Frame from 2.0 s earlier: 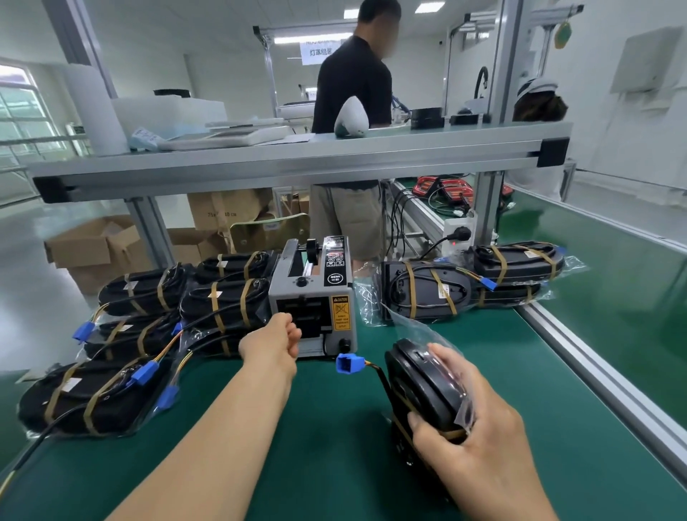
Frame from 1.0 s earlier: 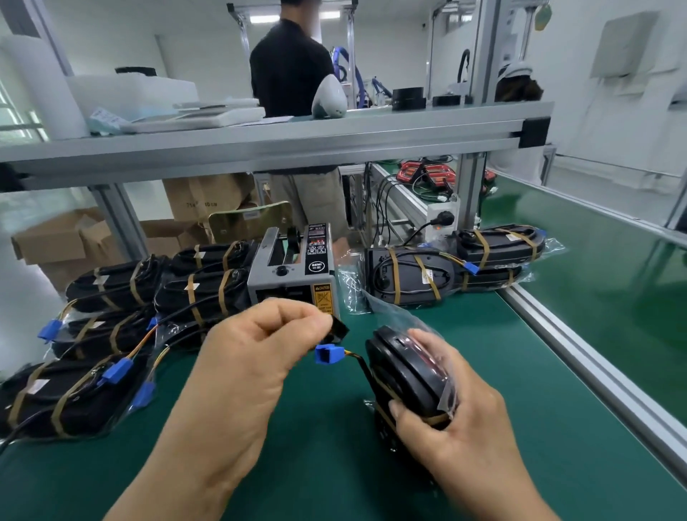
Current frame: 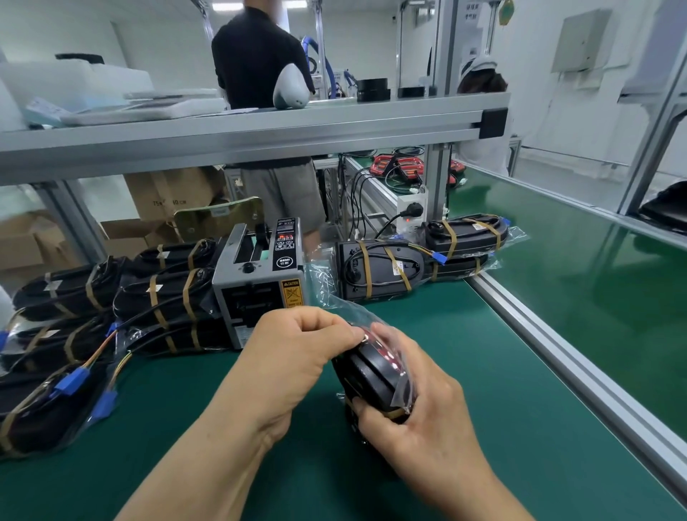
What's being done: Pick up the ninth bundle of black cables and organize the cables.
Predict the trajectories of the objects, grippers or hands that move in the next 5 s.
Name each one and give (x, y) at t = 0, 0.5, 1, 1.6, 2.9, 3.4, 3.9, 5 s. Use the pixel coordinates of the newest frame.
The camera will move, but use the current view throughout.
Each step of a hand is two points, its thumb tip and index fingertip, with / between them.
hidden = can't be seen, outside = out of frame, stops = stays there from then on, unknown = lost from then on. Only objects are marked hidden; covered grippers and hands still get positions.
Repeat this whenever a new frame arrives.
bagged black unit with banded cable and blue connector: (372, 387) (371, 389) (366, 384) (355, 385) (344, 394) (344, 390) (343, 386) (349, 395)
left hand: (367, 331)/(361, 339) (363, 332)/(355, 337) (353, 335)/(339, 324) (362, 355)/(337, 322) (374, 492)/(351, 480) (251, 308)/(254, 311) (253, 300)/(249, 303) (356, 365)/(342, 374)
right hand: (358, 408)/(365, 330) (355, 409)/(360, 331) (352, 411)/(355, 331) (344, 404)/(364, 325) (400, 392)/(364, 369) unknown

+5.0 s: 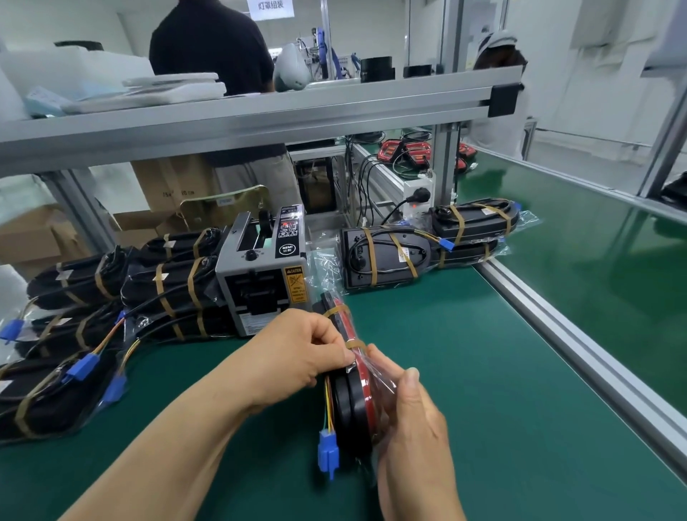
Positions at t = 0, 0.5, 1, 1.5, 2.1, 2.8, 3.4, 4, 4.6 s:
left hand: (357, 351)/(343, 361) (352, 343)/(338, 345) (356, 379)/(342, 351) (349, 369)/(338, 355) (316, 284)/(320, 284) (240, 297)/(249, 302) (258, 286)/(258, 291) (302, 289)/(295, 295) (321, 297)/(312, 302)
right hand: (399, 368)/(359, 347) (404, 366)/(362, 348) (400, 368)/(358, 357) (313, 318)/(337, 280) (304, 335)/(331, 279) (292, 331)/(311, 274) (303, 330)/(324, 297) (302, 329)/(330, 278) (303, 329)/(334, 277)

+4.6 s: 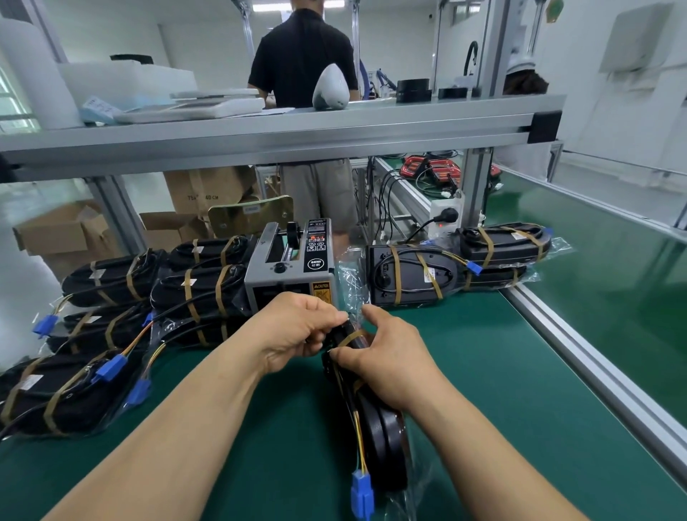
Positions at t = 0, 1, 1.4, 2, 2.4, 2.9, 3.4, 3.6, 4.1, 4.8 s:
bagged black unit with banded cable and blue connector: (368, 403) (368, 404) (369, 402) (369, 401) (367, 400) (380, 415) (356, 378) (365, 365) (374, 364) (378, 373)
left hand: (349, 316)/(340, 320) (344, 317)/(340, 320) (345, 316)/(341, 323) (347, 310)/(346, 318) (351, 328)/(342, 322) (341, 324)/(342, 327) (375, 368)/(376, 366) (312, 306)/(323, 313) (283, 299)/(285, 306) (370, 331)/(365, 344)
right hand: (330, 348)/(362, 295) (330, 348)/(360, 298) (333, 349)/(357, 311) (332, 350)/(355, 312) (316, 356)/(369, 299) (326, 368)/(334, 357) (335, 379)/(358, 312) (358, 344)/(369, 302) (428, 306)/(389, 296) (424, 318)/(391, 304)

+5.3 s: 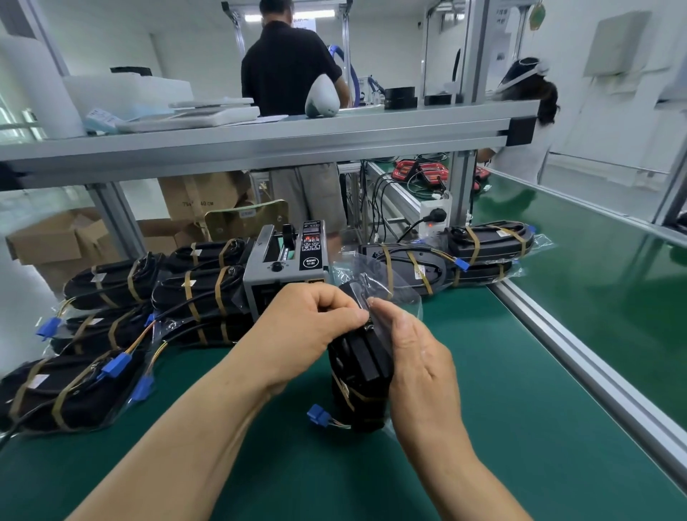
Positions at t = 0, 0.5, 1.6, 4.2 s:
left hand: (365, 315)/(361, 326) (362, 318)/(354, 329) (376, 341)/(362, 320) unknown
right hand: (399, 312)/(367, 300) (396, 312)/(367, 298) (409, 329)/(377, 305) unknown

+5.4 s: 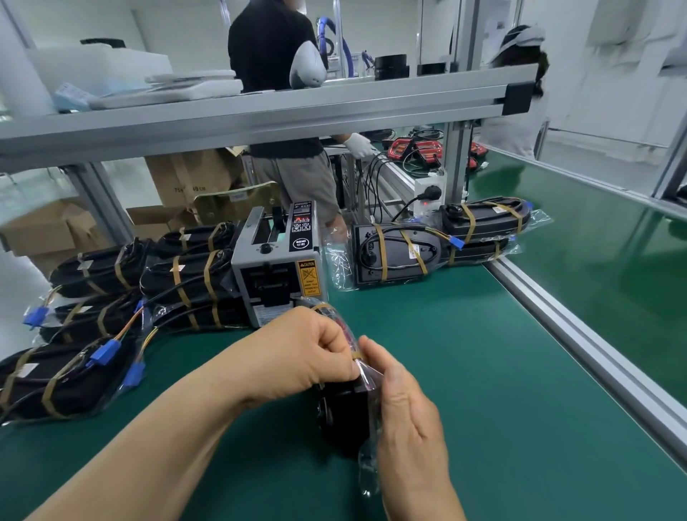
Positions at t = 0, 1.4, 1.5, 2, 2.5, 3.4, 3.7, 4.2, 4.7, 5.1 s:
bagged black unit with banded cable and blue connector: (346, 381) (334, 381) (332, 379) (331, 374) (331, 370) (334, 373) stops
left hand: (357, 370)/(337, 375) (351, 384)/(337, 363) (351, 382)/(335, 365) (334, 348)/(325, 354) (269, 278)/(270, 284) (325, 312)/(320, 317) (325, 312)/(319, 316) (329, 310)/(320, 317) (329, 310)/(319, 301) (339, 302)/(326, 306)
right hand: (391, 367)/(361, 335) (307, 320)/(329, 308) (312, 309)/(329, 311) (331, 293)/(348, 313) (335, 292)/(350, 312) (331, 294)/(346, 313) (331, 294)/(346, 313) (329, 295)/(345, 314) (329, 294)/(345, 315) (339, 292)/(350, 313)

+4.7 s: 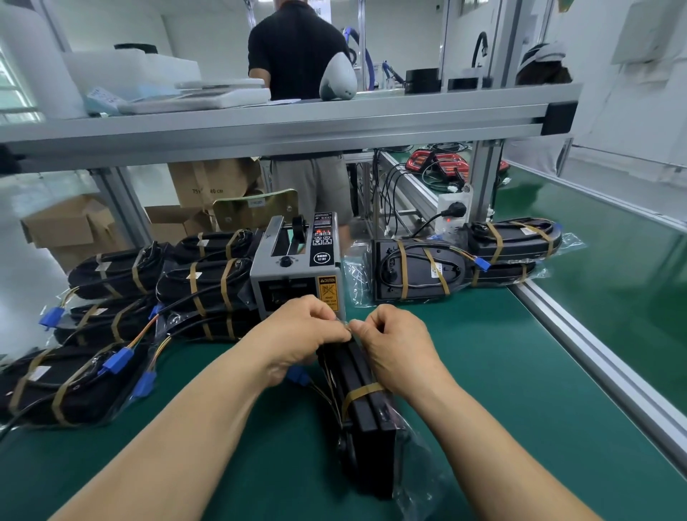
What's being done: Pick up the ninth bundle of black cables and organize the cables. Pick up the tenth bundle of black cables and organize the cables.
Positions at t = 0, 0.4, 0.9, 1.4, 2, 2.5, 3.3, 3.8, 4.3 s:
bagged black unit with banded cable and blue connector: (361, 408) (362, 413) (367, 428) outside hidden outside (61, 305) (68, 305) (101, 286)
left hand: (351, 331)/(340, 322) (362, 325)/(347, 328) (376, 374)/(368, 334) outside/(412, 507) outside/(152, 417) outside (60, 294)/(52, 303) (60, 295)/(29, 305) (315, 236)/(305, 201)
right hand: (351, 315)/(368, 339) (361, 313)/(373, 337) (339, 335)/(385, 355) (391, 449)/(350, 351) (267, 504)/(166, 430) outside/(110, 320) (115, 332)/(142, 290) (129, 333)/(154, 280) (313, 284)/(311, 269)

